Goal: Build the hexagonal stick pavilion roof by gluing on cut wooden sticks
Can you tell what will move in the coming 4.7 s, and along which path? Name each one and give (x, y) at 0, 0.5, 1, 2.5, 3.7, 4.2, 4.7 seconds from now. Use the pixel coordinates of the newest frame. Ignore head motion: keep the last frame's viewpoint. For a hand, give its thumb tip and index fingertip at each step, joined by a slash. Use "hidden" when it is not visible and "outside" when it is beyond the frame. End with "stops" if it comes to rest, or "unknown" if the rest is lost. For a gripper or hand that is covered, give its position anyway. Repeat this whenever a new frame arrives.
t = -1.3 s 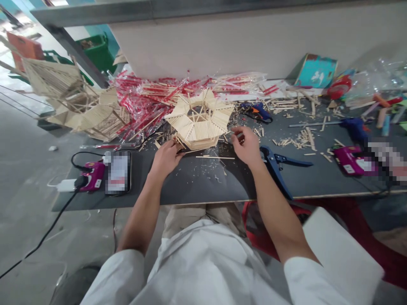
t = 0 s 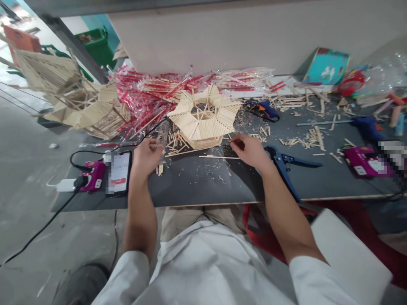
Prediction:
clear plastic ruler: (162, 141) (148, 169) (217, 156) (256, 118) (232, 113) stops
left hand: (160, 147)/(159, 145) (148, 183)/(140, 172) (204, 181)/(200, 176) (206, 132)/(207, 134) (197, 115)/(196, 113) stops
right hand: (231, 145)/(230, 143) (224, 152)/(222, 151) (207, 171)/(204, 168) (253, 123)/(255, 124) (243, 113)/(243, 118) (244, 110)/(244, 115) (242, 110)/(242, 115)

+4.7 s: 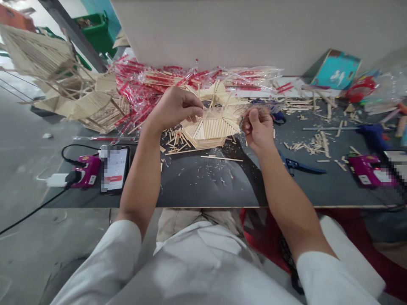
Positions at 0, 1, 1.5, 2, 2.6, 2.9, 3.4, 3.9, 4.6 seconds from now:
clear plastic ruler: (240, 110) (239, 110) (239, 111) (239, 111) (238, 110) (238, 110) (239, 110) (239, 110) (267, 102)
left hand: (202, 113)/(201, 113) (205, 114)/(200, 112) (206, 114)/(200, 112) (206, 114)/(201, 113) (208, 114)/(201, 112) (209, 114)/(201, 113) (206, 114)/(201, 112) (205, 114)/(201, 112) (203, 141)/(202, 132)
right hand: (251, 110)/(250, 115) (252, 109)/(250, 114) (252, 109)/(249, 116) (253, 108)/(249, 115) (252, 109)/(249, 115) (252, 109)/(249, 116) (252, 109)/(250, 115) (252, 109)/(250, 116) (282, 104)/(270, 114)

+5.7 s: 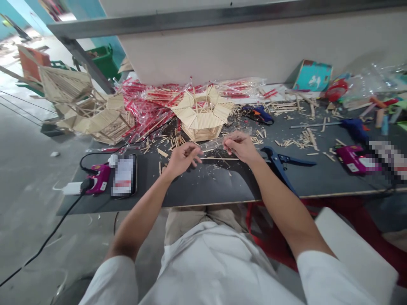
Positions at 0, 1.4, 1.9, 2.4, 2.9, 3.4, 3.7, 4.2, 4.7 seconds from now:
clear plastic ruler: (219, 145) (224, 170) (225, 178) (218, 167) (223, 171) stops
long thin wooden stick: (219, 158) (213, 149) (212, 154) (222, 145) (213, 152) stops
left hand: (200, 149)/(199, 152) (211, 150)/(208, 142) (216, 152)/(213, 159) (206, 145)/(203, 148) (210, 150)/(209, 154) (207, 149)/(199, 145) (209, 154)/(208, 153) (205, 154)/(209, 152) (205, 155)/(212, 150)
right hand: (225, 145)/(226, 147) (215, 153)/(213, 152) (213, 157)/(215, 155) (221, 148)/(223, 145) (211, 154)/(213, 153) stops

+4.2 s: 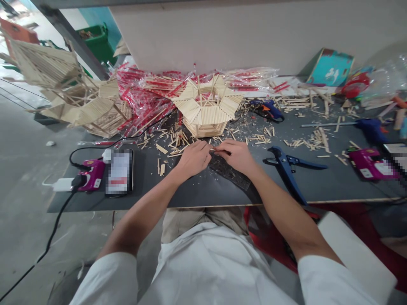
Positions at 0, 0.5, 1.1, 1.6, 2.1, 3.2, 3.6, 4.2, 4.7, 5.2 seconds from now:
left hand: (207, 152)/(211, 150) (208, 153)/(215, 148) (205, 154)/(208, 156) (214, 156)/(216, 152) (209, 154)/(207, 155) (215, 152)/(207, 154) (215, 153)/(206, 153) (217, 151)/(206, 153) (215, 152)/(212, 154) (206, 143)/(201, 148)
right hand: (215, 151)/(213, 152) (217, 150)/(215, 150) (217, 152)/(215, 152) (218, 152)/(216, 153) (217, 153)/(216, 153) (217, 153)/(216, 153) (219, 151)/(218, 153) (219, 151)/(218, 152) (218, 152)/(217, 153) (224, 148)/(223, 149)

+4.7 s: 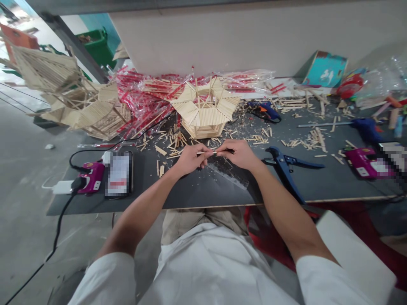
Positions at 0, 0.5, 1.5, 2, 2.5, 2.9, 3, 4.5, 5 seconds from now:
clear plastic ruler: (226, 174) (226, 174) (225, 172) (224, 152) (220, 149) (219, 150) (218, 150) (219, 154) (220, 156)
long thin wooden stick: (214, 152) (219, 147) (219, 149) (236, 138) (219, 143) (218, 144) (217, 145) (217, 147) (217, 148)
left hand: (213, 153)/(211, 155) (205, 144)/(199, 149) (201, 153)/(201, 146) (205, 151)/(201, 151) (207, 145)/(207, 144) (207, 146)/(206, 143) (207, 146)/(205, 143) (206, 147)/(205, 144) (206, 143)/(204, 145)
right hand: (216, 153)/(216, 154) (222, 149)/(221, 150) (225, 150)/(224, 151) (234, 139)/(233, 140) (223, 143)/(221, 144) (222, 146)/(221, 148) (222, 146)/(220, 148) (221, 148)/(219, 151) (220, 149)/(218, 151)

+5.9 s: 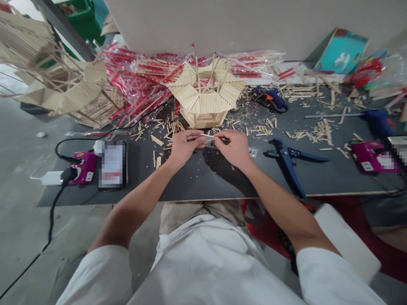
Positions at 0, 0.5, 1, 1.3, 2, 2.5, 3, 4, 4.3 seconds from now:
clear plastic ruler: (223, 146) (223, 147) (226, 147) (229, 147) (231, 148) (229, 147) (227, 151) stops
left hand: (208, 137)/(205, 134) (207, 134)/(204, 135) (206, 134)/(203, 134) (206, 134)/(203, 134) (207, 135)/(204, 134) (205, 142)/(207, 138) (208, 143)/(211, 140) stops

